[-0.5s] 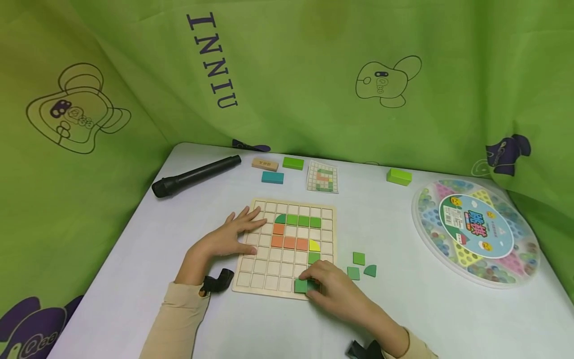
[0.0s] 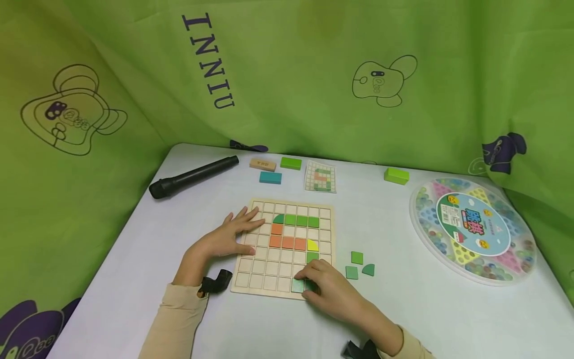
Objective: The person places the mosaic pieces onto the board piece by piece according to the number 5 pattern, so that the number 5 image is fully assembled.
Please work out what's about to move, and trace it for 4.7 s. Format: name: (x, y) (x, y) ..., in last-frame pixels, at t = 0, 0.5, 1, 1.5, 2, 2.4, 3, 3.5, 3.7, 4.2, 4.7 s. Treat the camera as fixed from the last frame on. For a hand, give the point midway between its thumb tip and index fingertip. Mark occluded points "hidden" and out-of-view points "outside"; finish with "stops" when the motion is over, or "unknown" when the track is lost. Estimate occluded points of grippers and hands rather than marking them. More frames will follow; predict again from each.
bright green square tile: (357, 257) (357, 257) (356, 256) (305, 282) (283, 284) stops
dark green quarter-circle tile: (369, 269) (369, 269) (369, 269) (369, 269) (369, 269) (369, 269) (369, 270) (370, 265) (365, 266) (331, 277) (306, 280)
right hand: (299, 289) (347, 260) (356, 259) (305, 284) (283, 286) (287, 285) (366, 273) (370, 264) (365, 264) (330, 276) (304, 280)

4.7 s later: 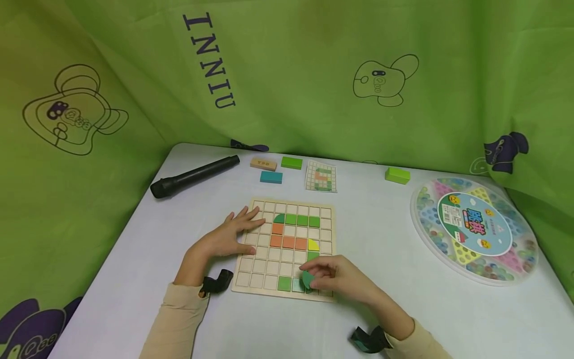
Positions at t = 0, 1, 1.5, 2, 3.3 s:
dark green quarter-circle tile: (307, 279) (268, 279) stops
mint green square tile: (352, 272) (352, 272) (352, 272) (352, 272) (297, 269)
right hand: (305, 280) (264, 280) (266, 282) (284, 269) (298, 271)

